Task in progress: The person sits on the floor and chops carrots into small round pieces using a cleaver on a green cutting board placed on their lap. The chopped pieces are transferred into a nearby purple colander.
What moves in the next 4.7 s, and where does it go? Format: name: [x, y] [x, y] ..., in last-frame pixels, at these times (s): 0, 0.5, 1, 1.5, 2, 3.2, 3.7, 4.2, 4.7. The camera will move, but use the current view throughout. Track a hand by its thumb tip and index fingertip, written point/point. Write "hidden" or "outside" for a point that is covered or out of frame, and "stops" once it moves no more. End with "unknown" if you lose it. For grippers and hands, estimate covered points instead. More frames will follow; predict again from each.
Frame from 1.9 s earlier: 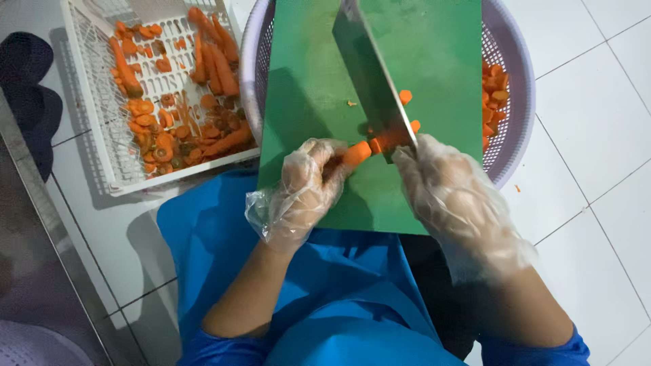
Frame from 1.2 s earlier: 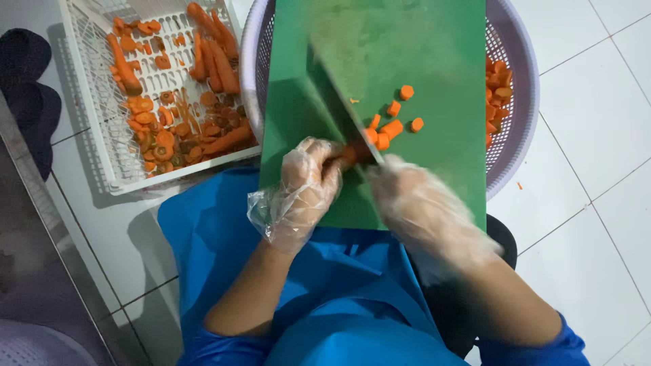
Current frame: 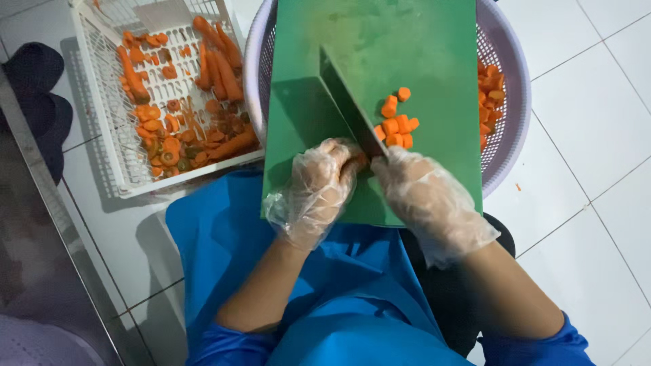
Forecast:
steel cleaver: [353, 104] [587, 67] [639, 119] [614, 95] [440, 112] [397, 82] [427, 78] [429, 80] [379, 94]
slender peeled carrot: [216, 75] [216, 75] [210, 77] [205, 78] [202, 79] [335, 142] [347, 171] [353, 184] [341, 146]
pile of small carrot chunks: [397, 125] [397, 125] [514, 112] hidden hidden hidden hidden hidden hidden
left hand: [357, 164]/[360, 152] [385, 197]/[351, 108] [493, 137]/[491, 59] [304, 38]/outside [166, 134]/[175, 83] [319, 153]/[340, 133] [351, 146]/[349, 128] [368, 185]/[341, 140] [332, 157]/[350, 133]
right hand: [377, 167]/[387, 173] [582, 144]/[553, 148] [590, 162]/[571, 162] [579, 179]/[559, 185] [438, 168]/[429, 176] [412, 150]/[400, 144] [433, 150]/[426, 163] [435, 147]/[424, 148] [397, 167]/[407, 176]

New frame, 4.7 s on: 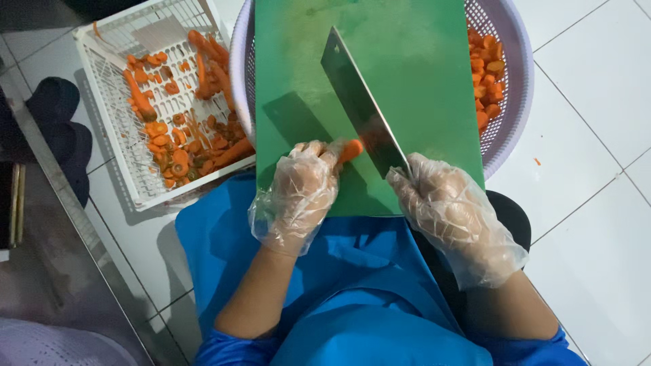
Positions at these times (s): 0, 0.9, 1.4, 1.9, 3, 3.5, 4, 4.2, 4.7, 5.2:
steel cleaver: [366, 104] [329, 87] [358, 112] [460, 81] [423, 110] [389, 65] [354, 94] [367, 77] [340, 98] [346, 93]
slender peeled carrot: [338, 158] [335, 159] [315, 147] [293, 135] [348, 134] [346, 158] [340, 164] [341, 162] [339, 163] [336, 163]
left hand: [330, 169]/[345, 143] [332, 161]/[335, 143] [372, 52]/outside [366, 157]/[365, 116] [341, 130]/[336, 113] [337, 168]/[342, 155] [337, 170]/[342, 156] [328, 168]/[334, 154] [329, 163]/[328, 158] [330, 164]/[328, 158]
right hand: [393, 177]/[405, 185] [357, 139]/[368, 151] [370, 163]/[370, 155] [453, 149]/[447, 149] [435, 171]/[435, 155] [409, 157]/[416, 155] [381, 156]/[398, 161] [388, 155]/[401, 155] [373, 167]/[384, 167] [370, 164]/[384, 165]

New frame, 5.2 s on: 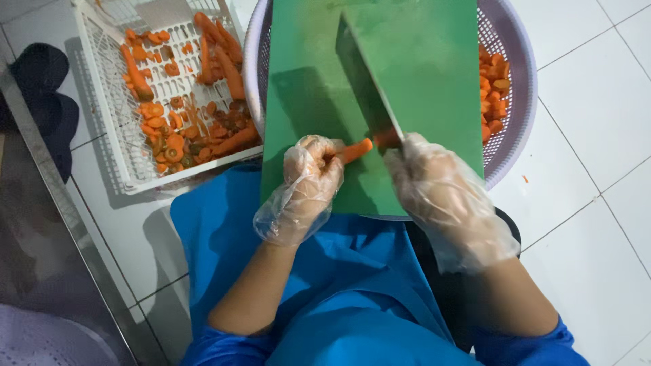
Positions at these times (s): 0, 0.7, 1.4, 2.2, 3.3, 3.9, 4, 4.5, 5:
steel cleaver: [368, 83] [360, 89] [378, 80] [525, 62] [417, 107] [400, 84] [399, 69] [375, 88] [385, 82]
thick peeled carrot: [232, 76] [232, 76] [232, 76] [232, 76] [218, 74] [351, 153] [351, 153] [342, 142] [335, 148]
left hand: [340, 154]/[340, 149] [339, 154]/[341, 147] [337, 145]/[335, 133] [296, 158]/[263, 127] [204, 69]/[207, 70] [338, 163]/[357, 136] [336, 163]/[352, 138] [340, 159]/[346, 127] [330, 164]/[338, 133]
right hand: [386, 155]/[398, 157] [380, 161]/[393, 166] [400, 161]/[395, 167] [529, 109]/[525, 115] [437, 154]/[434, 164] [419, 145]/[416, 154] [421, 140]/[420, 143] [397, 146]/[404, 154] [404, 153]/[416, 159]

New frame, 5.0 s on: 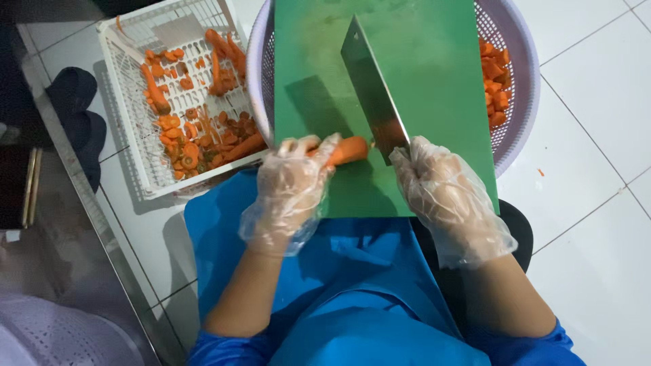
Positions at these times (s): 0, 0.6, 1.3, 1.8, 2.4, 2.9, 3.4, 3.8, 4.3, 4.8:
steel cleaver: [374, 89] [349, 83] [505, 78] [478, 87] [460, 94] [397, 67] [384, 68] [376, 70] [359, 87] [352, 88]
thick peeled carrot: [334, 154] [335, 154] [317, 159] [317, 159] [352, 121] [354, 152] [353, 153] [350, 154] [350, 152] [346, 149]
left hand: [328, 170]/[335, 140] [329, 166]/[336, 137] [385, 156]/[383, 108] [298, 75]/[287, 63] [375, 137]/[363, 95] [337, 172]/[349, 142] [339, 174]/[343, 138] [337, 171]/[338, 140] [338, 165]/[336, 139] [336, 162]/[329, 131]
right hand: [396, 157]/[410, 162] [374, 155]/[392, 164] [486, 129]/[483, 137] [471, 138]/[465, 140] [453, 154]/[454, 144] [422, 146]/[429, 151] [407, 145]/[414, 148] [403, 150]/[408, 144] [384, 147]/[393, 156] [374, 152]/[380, 151]

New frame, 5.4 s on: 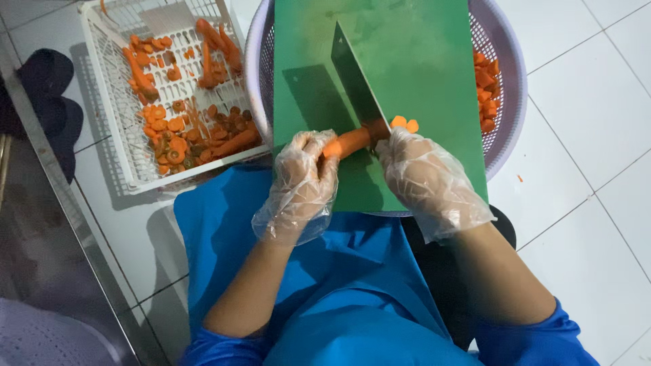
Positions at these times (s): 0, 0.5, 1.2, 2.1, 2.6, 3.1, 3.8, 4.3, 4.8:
steel cleaver: [360, 81] [369, 71] [360, 76] [352, 81] [340, 88] [352, 95] [336, 109] [343, 110] [360, 141]
thick peeled carrot: [343, 145] [342, 148] [340, 148] [338, 151] [337, 152] [333, 153] [332, 151] [359, 157] [359, 157]
left hand: [334, 157]/[332, 135] [332, 154]/[329, 143] [335, 153]/[327, 143] [327, 153]/[325, 150] [327, 151]/[327, 147] [326, 152]/[327, 146] [328, 152]/[327, 146] [317, 106]/[302, 81] [373, 68]/[362, 14]
right hand: [387, 149]/[396, 155] [393, 146]/[404, 154] [396, 162]/[398, 162] [377, 161]/[391, 170] [380, 174]/[388, 175] [381, 167]/[389, 167] [362, 176]/[374, 180] [368, 167]/[378, 180] [374, 176]/[379, 182]

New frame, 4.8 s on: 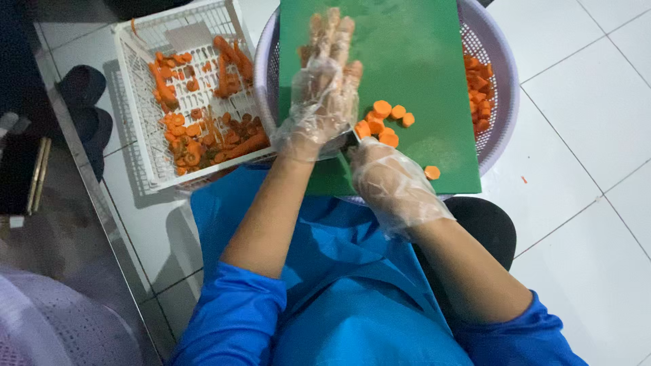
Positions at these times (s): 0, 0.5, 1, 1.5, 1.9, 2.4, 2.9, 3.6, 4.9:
steel cleaver: [346, 127] [348, 97] [351, 76] [341, 87] [568, 38] [591, 67] [564, 59] [443, 81] [383, 90]
thick peeled carrot: [335, 131] [335, 131] [335, 131] [328, 131] [366, 120] hidden hidden hidden hidden
pile of round carrot slices: [382, 122] [382, 122] [382, 122] [382, 122] [384, 114] [460, 89] [463, 74] hidden hidden
left hand: [355, 62]/[341, 16] [312, 111]/[303, 97] [311, 124]/[311, 114] [345, 140]/[338, 120] [371, 189]/[352, 95] [471, 127]/[464, 43] [433, 169]/[445, 154] outside [225, 137]/[224, 133]
right hand: [358, 157]/[365, 165] [369, 145]/[376, 153] [371, 138]/[386, 147] [363, 128]/[369, 138] [552, 110]/[533, 122] [556, 130]/[535, 137] [535, 121]/[523, 124] [447, 140]/[443, 139] [409, 131]/[406, 143]

